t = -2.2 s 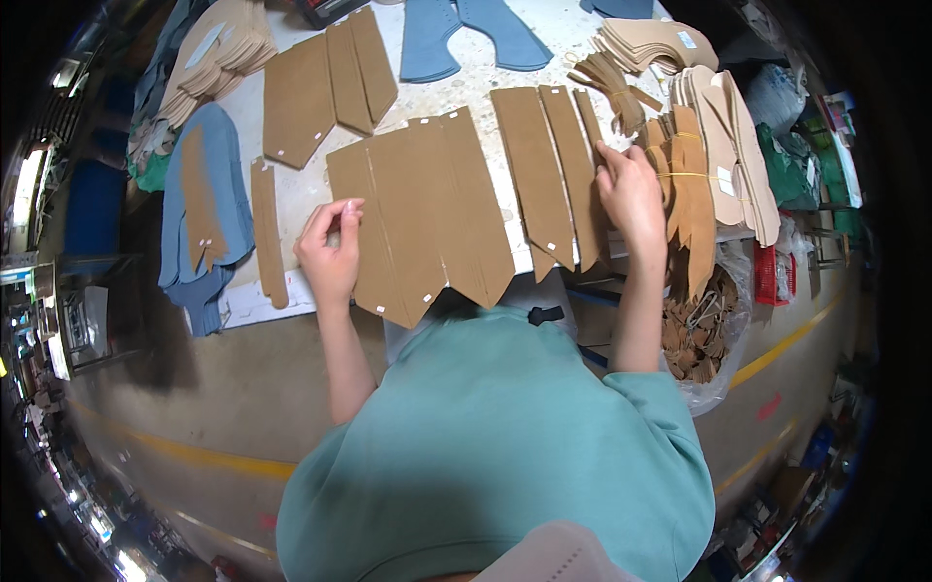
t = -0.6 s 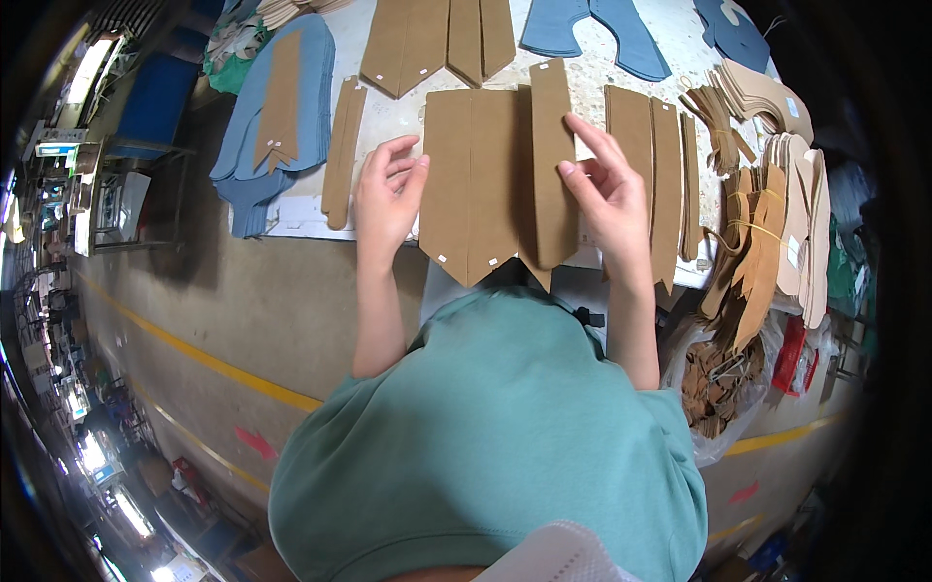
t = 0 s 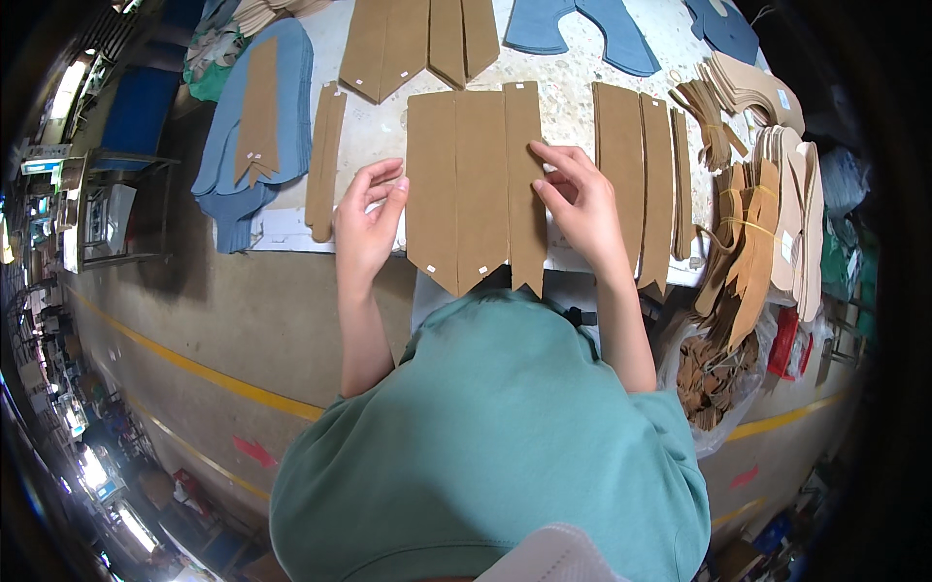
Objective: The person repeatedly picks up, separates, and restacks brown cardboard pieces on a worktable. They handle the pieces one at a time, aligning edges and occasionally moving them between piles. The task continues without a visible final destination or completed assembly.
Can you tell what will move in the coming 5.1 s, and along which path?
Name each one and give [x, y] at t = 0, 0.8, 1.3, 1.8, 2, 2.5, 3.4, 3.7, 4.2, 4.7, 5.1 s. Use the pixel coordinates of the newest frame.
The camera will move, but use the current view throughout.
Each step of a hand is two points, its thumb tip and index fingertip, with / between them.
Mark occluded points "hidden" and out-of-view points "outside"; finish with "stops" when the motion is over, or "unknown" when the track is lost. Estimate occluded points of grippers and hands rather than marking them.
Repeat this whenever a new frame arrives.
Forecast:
wide brown pointed piece: [433, 191] [429, 186] [428, 180] [427, 183] [429, 185] [492, 172] [483, 182] [522, 168] [616, 173] [615, 173] [623, 156]
wide brown pointed piece: [482, 189] [482, 189] [482, 189] [482, 189] [482, 189] [467, 273] [467, 282] hidden hidden hidden hidden
narrow brown pointed strip: [526, 185] [522, 178] [645, 169] [656, 184] stops
left hand: [403, 183]/[396, 162] [408, 181]/[404, 161] [405, 177]/[403, 162] [404, 178]/[403, 160] [405, 182]/[403, 150] [469, 183]/[467, 126] [465, 195]/[455, 147] [477, 187]/[473, 159] stops
right hand: [539, 185]/[532, 147] [535, 193]/[538, 145] [659, 189]/[652, 158] [668, 201]/[669, 176] [674, 199]/[680, 181] [522, 212]/[516, 185] [497, 207]/[511, 150] [536, 197]/[528, 151] [633, 191]/[637, 157] [638, 188]/[639, 166] [603, 201]/[606, 183]

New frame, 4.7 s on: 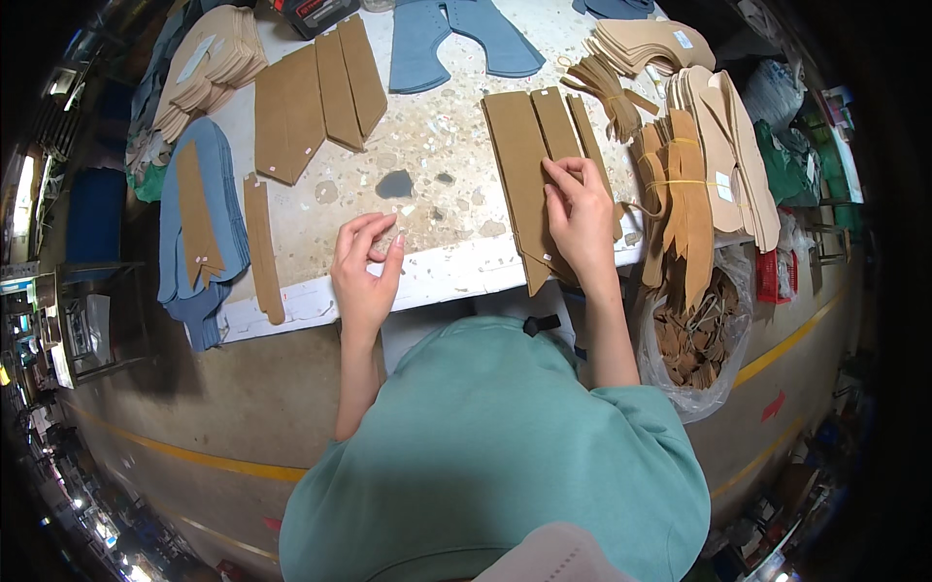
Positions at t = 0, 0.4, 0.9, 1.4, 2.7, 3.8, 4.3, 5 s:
narrow brown pointed strip: [364, 76] [364, 76] [364, 76] [357, 65] [434, 189] [439, 210] [445, 214] [447, 209]
narrow brown pointed strip: [336, 89] [336, 89] [336, 89] [336, 89] [327, 88] [399, 232] [410, 228] [398, 169]
left hand: [398, 240]/[391, 217] [396, 236]/[392, 214] [370, 119]/[362, 108] [376, 113]/[364, 105] [352, 136]/[342, 136] [398, 260]/[392, 228] [413, 256]/[408, 235] [307, 156]/[299, 141]
right hand: [552, 187]/[547, 165] [520, 212]/[519, 194] [429, 262]/[420, 243] [433, 263]/[421, 241] [458, 232]/[448, 191] [475, 258]/[463, 216] [473, 259]/[464, 225] [464, 255]/[457, 227]

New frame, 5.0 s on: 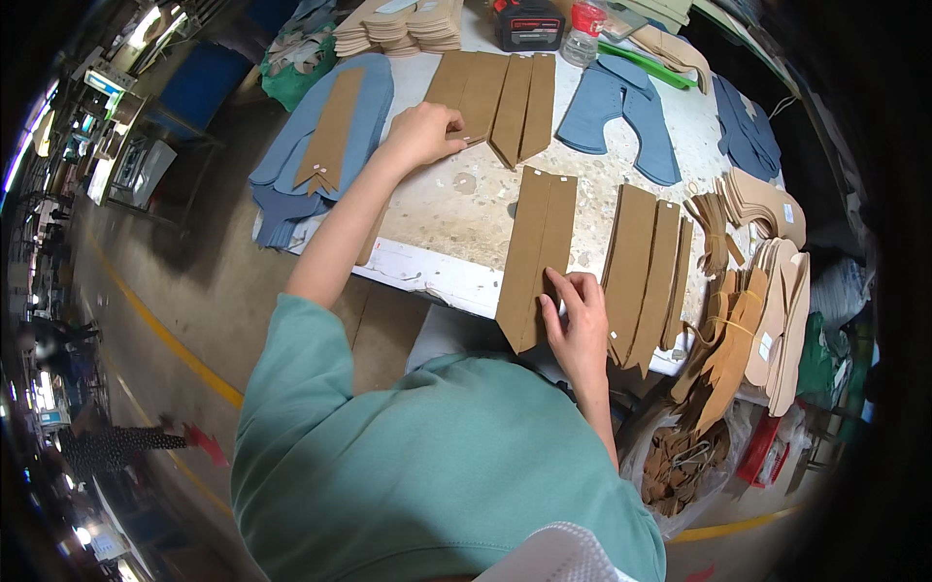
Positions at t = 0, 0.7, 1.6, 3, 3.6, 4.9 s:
narrow brown pointed strip: [555, 255] [560, 225] [559, 226] [559, 226] [550, 260] [497, 212]
wide brown pointed piece: [479, 96] [509, 240] [508, 234] [487, 251] [454, 257] [569, 263]
wide brown pointed piece: [446, 81] [446, 81] [447, 130] [447, 236] [422, 253] [537, 250]
left hand: [457, 145]/[456, 128] [483, 214]/[489, 208] [420, 136]/[429, 115] [435, 249]/[436, 230] [426, 254]/[426, 236] [507, 276]/[516, 216]
right hand: [546, 299]/[553, 273] [533, 261]/[533, 229] [526, 277]/[532, 237] [568, 291]/[588, 248] [556, 277]/[564, 243] [578, 281]/[590, 244]

